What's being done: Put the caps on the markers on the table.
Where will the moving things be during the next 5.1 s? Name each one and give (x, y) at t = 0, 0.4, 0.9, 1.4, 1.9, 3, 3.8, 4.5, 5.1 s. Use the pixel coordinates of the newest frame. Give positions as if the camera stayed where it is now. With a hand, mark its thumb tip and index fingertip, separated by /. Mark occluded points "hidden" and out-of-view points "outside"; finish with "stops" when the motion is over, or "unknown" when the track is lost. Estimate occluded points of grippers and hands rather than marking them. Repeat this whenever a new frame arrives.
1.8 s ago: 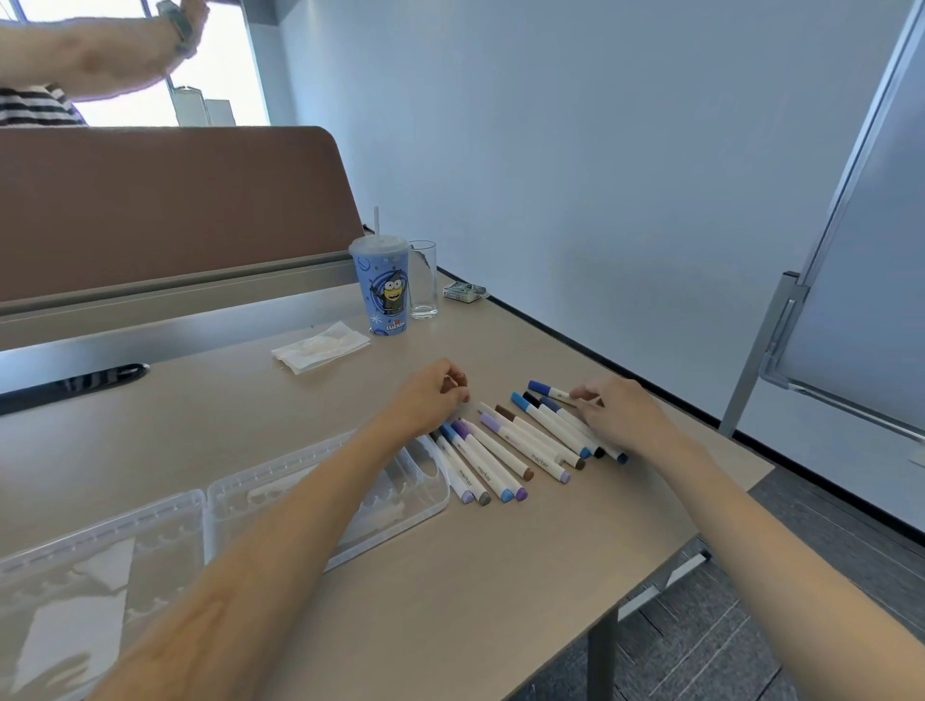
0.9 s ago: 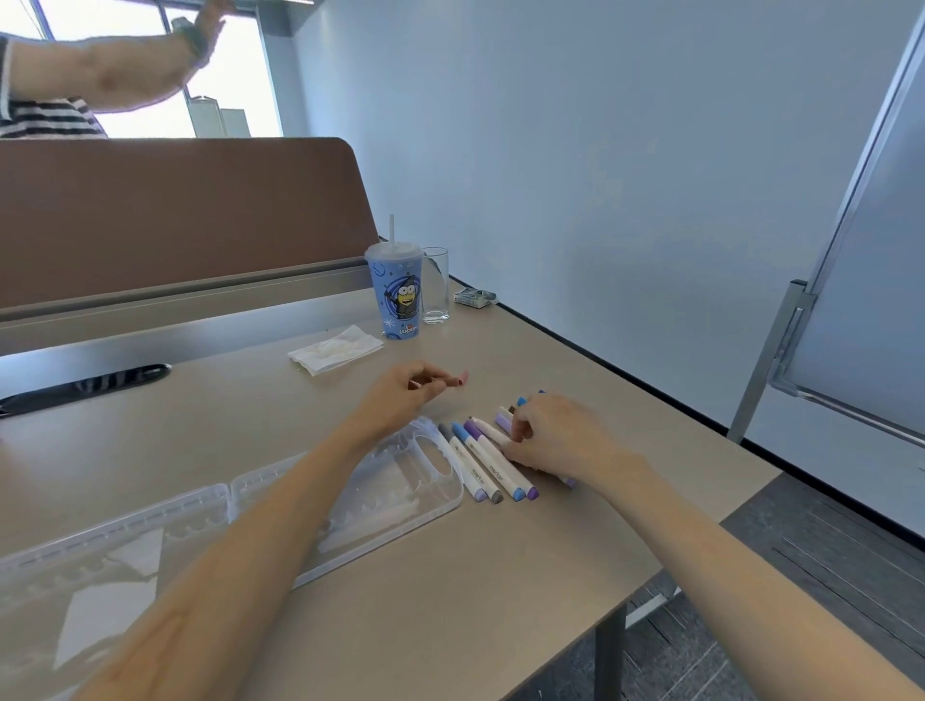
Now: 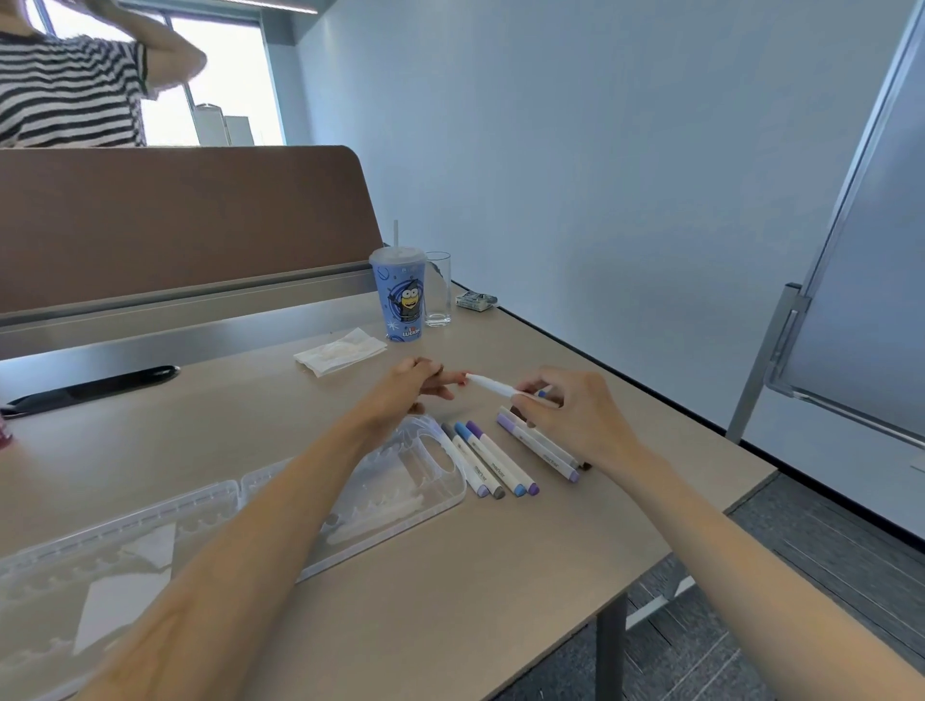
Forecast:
brown marker: (507, 390) (503, 383) (505, 380) (507, 394) (508, 434) (465, 499) hidden hidden hidden
salmon pink marker cap: (458, 379) (465, 383) (474, 388) (483, 393) hidden outside outside outside outside
left hand: (432, 359)/(442, 371) (454, 359)/(466, 373) (463, 365)/(472, 373) (483, 383)/(493, 382) (466, 370)/(449, 369) outside outside outside outside
right hand: (516, 398)/(511, 398) (517, 393)/(511, 388) (517, 386)/(511, 382) (514, 396)/(508, 394) (498, 424)/(519, 435) (37, 510)/(53, 524) outside outside outside

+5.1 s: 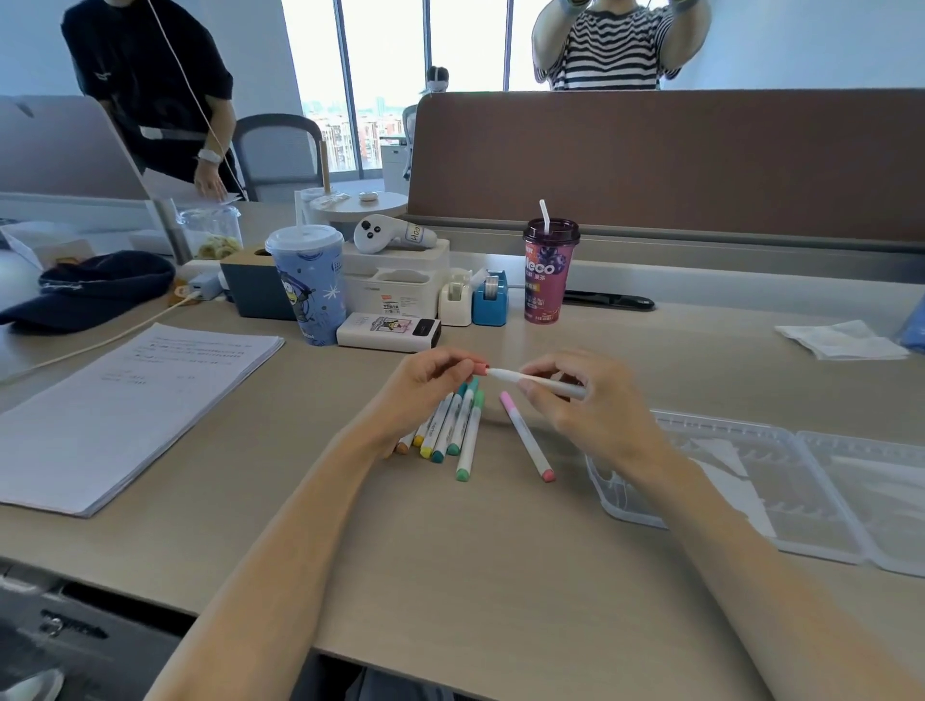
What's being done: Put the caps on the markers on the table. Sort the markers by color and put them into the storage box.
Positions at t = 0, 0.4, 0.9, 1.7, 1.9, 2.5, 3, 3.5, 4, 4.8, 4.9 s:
salmon pink marker: (535, 382) (507, 382) (513, 446) (478, 433) (490, 423) stops
red marker: (371, 414) (371, 414) (371, 414) (367, 407) (394, 369) (652, 430) (652, 456) (637, 455) (645, 460) (647, 466) (648, 469)
light pink marker: (528, 437) (528, 437) (513, 415) (491, 439) (502, 420) stops
left hand: (470, 366)/(490, 366) (463, 370)/(480, 368) (375, 369)/(383, 362) (381, 395)/(367, 406) (398, 367)/(393, 386) (653, 410)/(642, 422) (644, 434)/(622, 417) (635, 426)/(629, 418) (638, 427)/(630, 417) (636, 461)/(631, 423) (636, 460)/(629, 422)
right hand: (522, 384)/(513, 376) (495, 377)/(492, 380) (485, 403)/(498, 394) (475, 408)/(476, 399) (481, 388)/(481, 389) (642, 383)/(645, 382) (629, 427)/(641, 412) (625, 426)/(626, 425) (640, 416)/(631, 433) (630, 445)/(636, 440) (627, 443)/(633, 437)

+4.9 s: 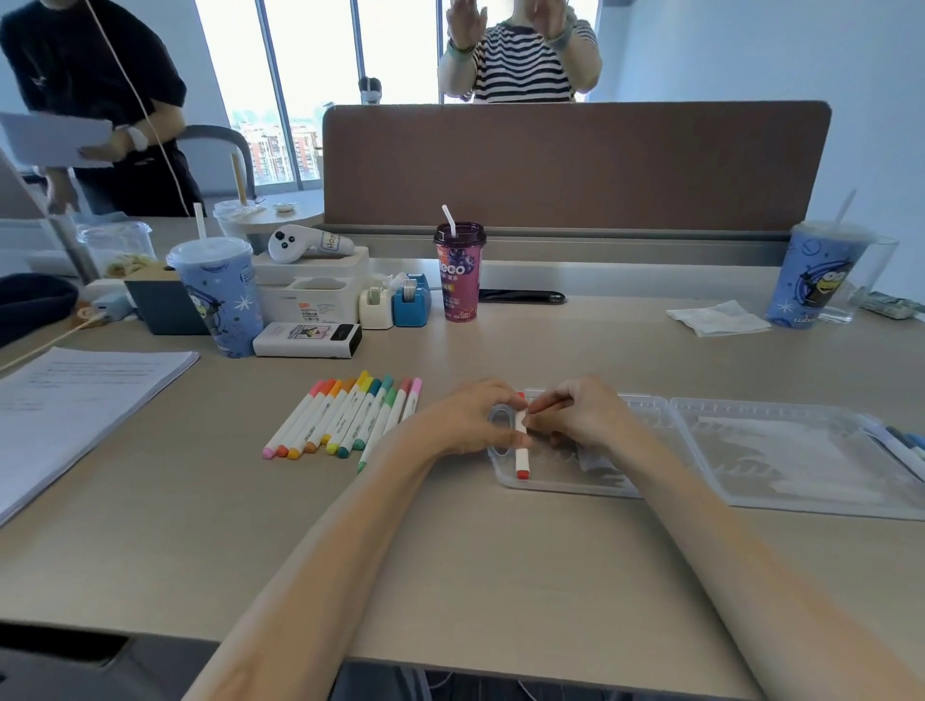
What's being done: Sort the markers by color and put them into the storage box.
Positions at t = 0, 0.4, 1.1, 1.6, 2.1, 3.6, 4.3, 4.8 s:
bright pink marker: (293, 421) (293, 421) (298, 420) (302, 419) (306, 402) (536, 423) stops
light pink marker: (410, 403) (410, 403) (410, 403) (410, 403) (422, 398) (578, 417) (560, 425) (544, 427)
left hand: (531, 436)/(529, 403) (450, 407)/(462, 388) (311, 397)/(308, 404) (328, 398)/(308, 414) (323, 391)/(314, 399) (547, 404)/(532, 375) (544, 418)/(529, 396) (491, 397)/(496, 390)
right hand: (524, 422)/(529, 415) (490, 380)/(489, 375) (443, 389)/(439, 379) (412, 398)/(418, 397) (403, 387)/(423, 408) (572, 408)/(576, 411) (551, 414)/(562, 413) (537, 417)/(553, 424)

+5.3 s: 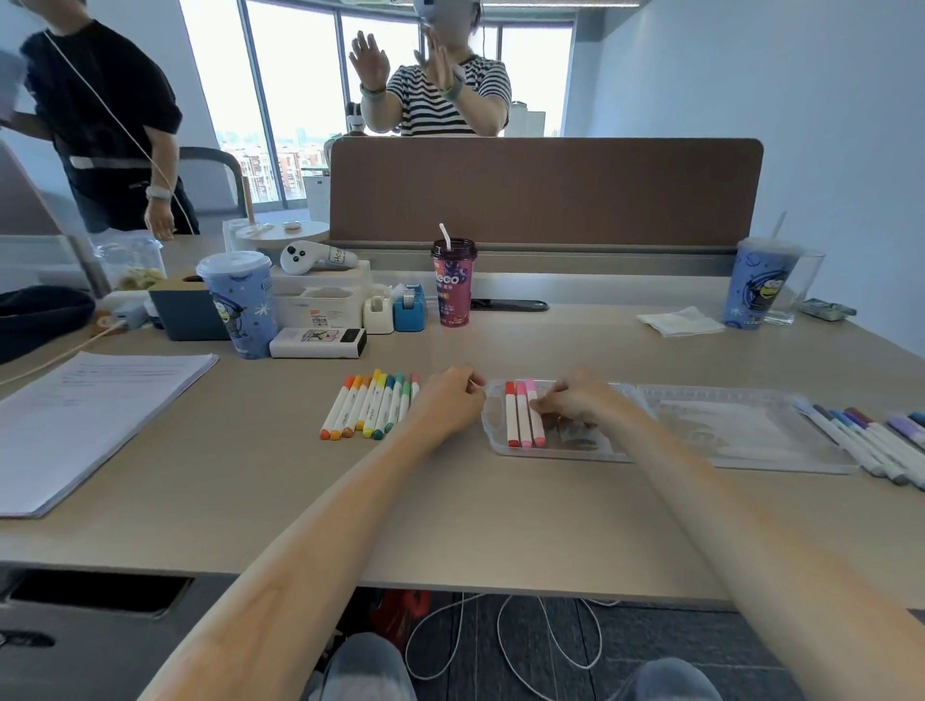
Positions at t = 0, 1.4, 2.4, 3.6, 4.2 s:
red-orange marker: (337, 408) (337, 408) (320, 407) (304, 410) (337, 400)
yellow-orange marker: (347, 409) (347, 409) (347, 409) (340, 407) (387, 376)
left hand: (486, 386)/(484, 381) (334, 397)/(330, 395) (321, 394)/(315, 415) (302, 398)/(301, 414) (336, 384)/(338, 404)
right hand: (532, 403)/(540, 411) (419, 375)/(418, 377) (382, 383)/(378, 382) (328, 405)/(351, 402) (376, 376)/(395, 394)

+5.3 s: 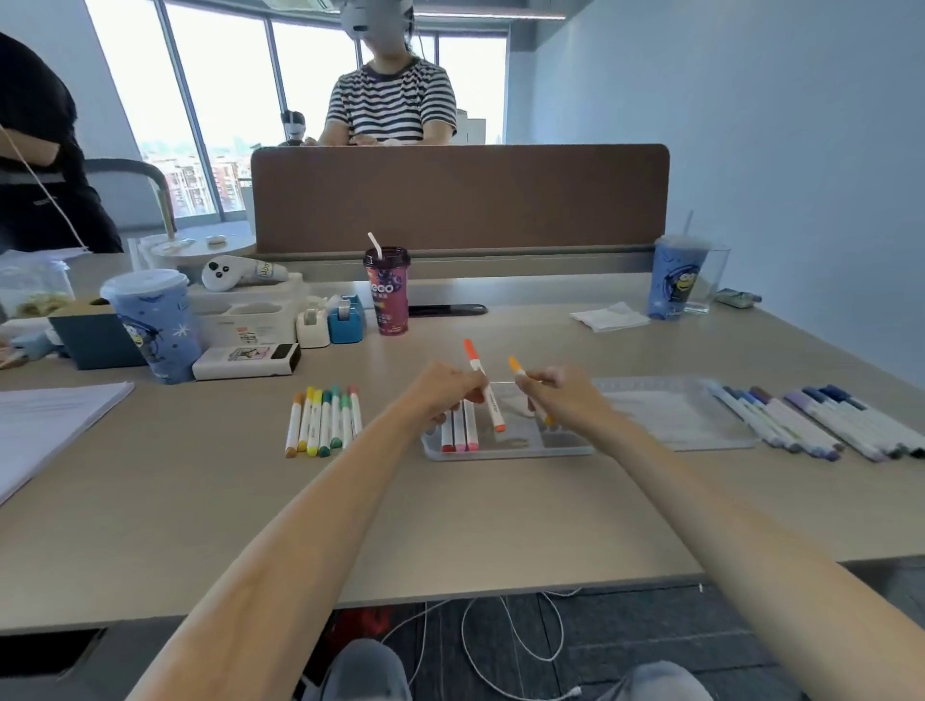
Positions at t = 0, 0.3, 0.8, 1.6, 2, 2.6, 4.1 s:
red-orange marker: (484, 386) (488, 395) (493, 402) (486, 401) (486, 396) (486, 417) (484, 418)
yellow-orange marker: (530, 392) (522, 394) (528, 405) (520, 405) stops
left hand: (482, 376)/(483, 398) (484, 381)/(487, 405) (488, 389)/(489, 402) (478, 393)/(478, 407) (479, 389)/(479, 401) (485, 407)/(473, 393) (473, 395)/(472, 398)
right hand: (517, 372)/(517, 392) (513, 374)/(509, 387) (518, 389)/(519, 394) (513, 393)/(514, 400) (512, 387)/(513, 392) (510, 390)/(511, 396) (509, 395)/(511, 398)

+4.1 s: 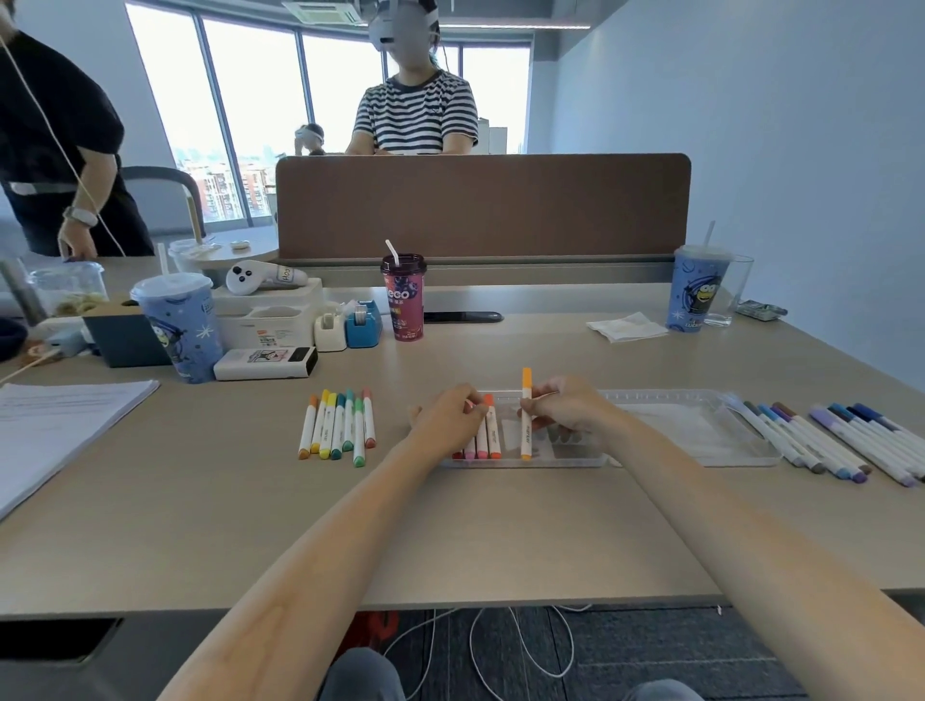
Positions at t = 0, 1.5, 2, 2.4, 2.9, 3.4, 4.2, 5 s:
yellow-orange marker: (526, 415) (500, 427) (500, 427) (511, 424) (512, 428) (497, 417) stops
tan marker: (309, 426) (309, 426) (309, 426) (309, 426) (309, 426) (309, 426) (309, 426) (294, 438)
left hand: (484, 403)/(483, 406) (466, 401)/(474, 403) (468, 401)/(475, 399) (470, 400)/(477, 397) (471, 405)/(480, 401) (355, 401)/(369, 401) (315, 420)/(314, 418) (315, 414)/(302, 422)
right hand: (520, 404)/(522, 407) (505, 419)/(510, 427) (493, 424)/(513, 429) (511, 424)/(525, 427) (504, 422)/(525, 427) (417, 401)/(418, 400) (364, 423)/(364, 420) (358, 406)/(374, 413)

